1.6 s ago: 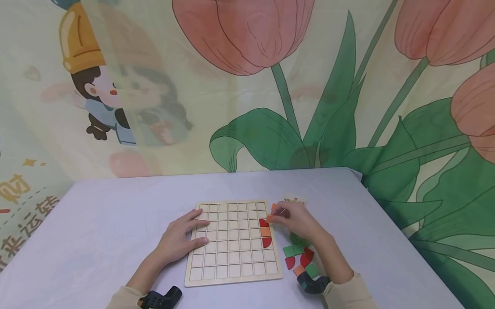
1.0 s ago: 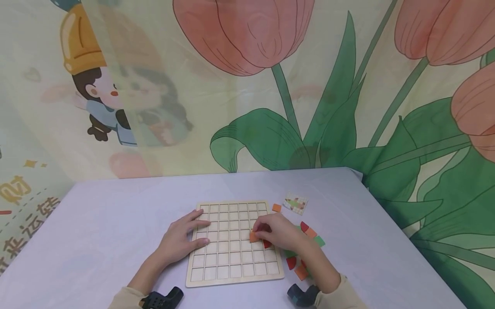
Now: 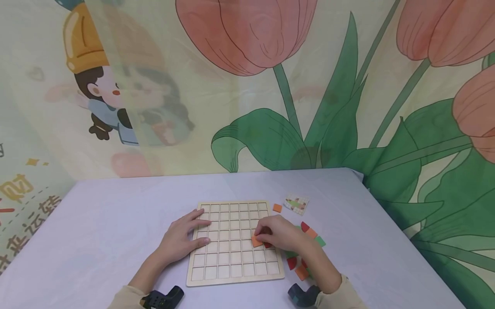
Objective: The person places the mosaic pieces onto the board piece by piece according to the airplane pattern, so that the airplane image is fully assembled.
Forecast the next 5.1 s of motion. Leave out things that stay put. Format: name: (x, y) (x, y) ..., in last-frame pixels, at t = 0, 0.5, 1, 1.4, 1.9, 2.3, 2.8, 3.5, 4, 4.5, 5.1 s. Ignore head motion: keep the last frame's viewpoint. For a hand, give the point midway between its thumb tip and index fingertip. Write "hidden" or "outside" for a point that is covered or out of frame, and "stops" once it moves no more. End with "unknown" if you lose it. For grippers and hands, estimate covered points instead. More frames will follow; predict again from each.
right hand: (254, 241) (255, 242) (256, 243) (256, 246) (255, 236) (253, 237) (251, 238) (251, 238) (249, 234) (255, 233) (290, 216)

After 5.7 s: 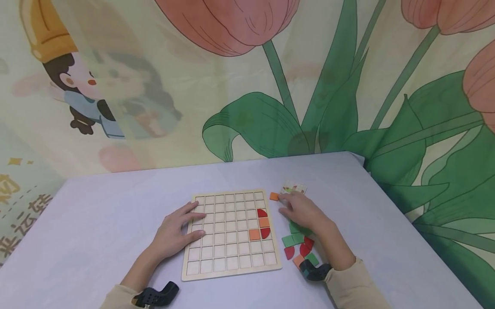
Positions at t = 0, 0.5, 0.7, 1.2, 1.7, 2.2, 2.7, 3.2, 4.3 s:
orange square tile: (275, 197) (274, 203) (274, 204) (275, 207) (275, 211) (274, 208) (258, 214) (253, 222) (252, 224)
right hand: (277, 205) (277, 209) (276, 207) (275, 208) (275, 213) (271, 212) (256, 214) (250, 222) (247, 224)

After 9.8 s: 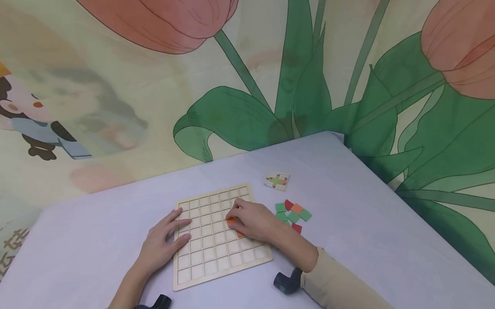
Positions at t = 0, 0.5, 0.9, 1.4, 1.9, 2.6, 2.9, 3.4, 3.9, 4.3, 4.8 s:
green square tile: (280, 208) (280, 208) (280, 208) (280, 208) (280, 208) (280, 208) (280, 208) (277, 208) (271, 206) (256, 205) (235, 217)
right hand: (227, 223) (230, 222) (233, 220) (235, 224) (241, 221) (275, 212) (275, 212) (273, 211) (267, 210) (254, 208) (232, 218)

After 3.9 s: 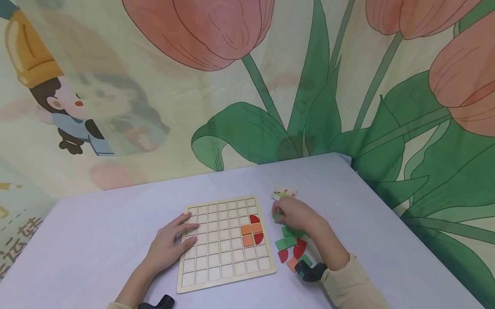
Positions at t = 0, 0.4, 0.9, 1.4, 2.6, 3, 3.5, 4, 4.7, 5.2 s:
green square tile: (278, 217) (264, 215) (243, 225) (239, 228) (235, 231) stops
right hand: (274, 221) (262, 217) (241, 225) (236, 228) (233, 231) (233, 231) (232, 231) (232, 228) (234, 232) (263, 214)

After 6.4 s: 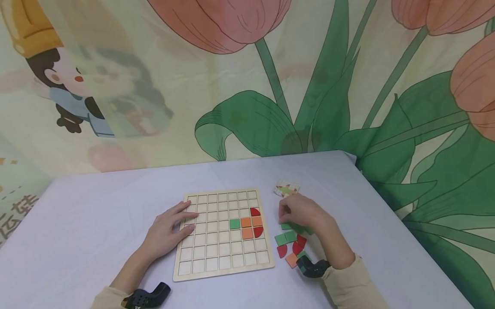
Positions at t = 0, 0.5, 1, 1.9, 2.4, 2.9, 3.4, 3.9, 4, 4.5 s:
green square tile: (285, 226) (281, 226) (271, 225) (271, 226) (271, 226) (268, 213) (246, 209) (235, 218) (232, 219) (229, 222)
right hand: (279, 224) (274, 224) (262, 220) (269, 226) (267, 227) (264, 216) (245, 209) (235, 217) (233, 219) (231, 221)

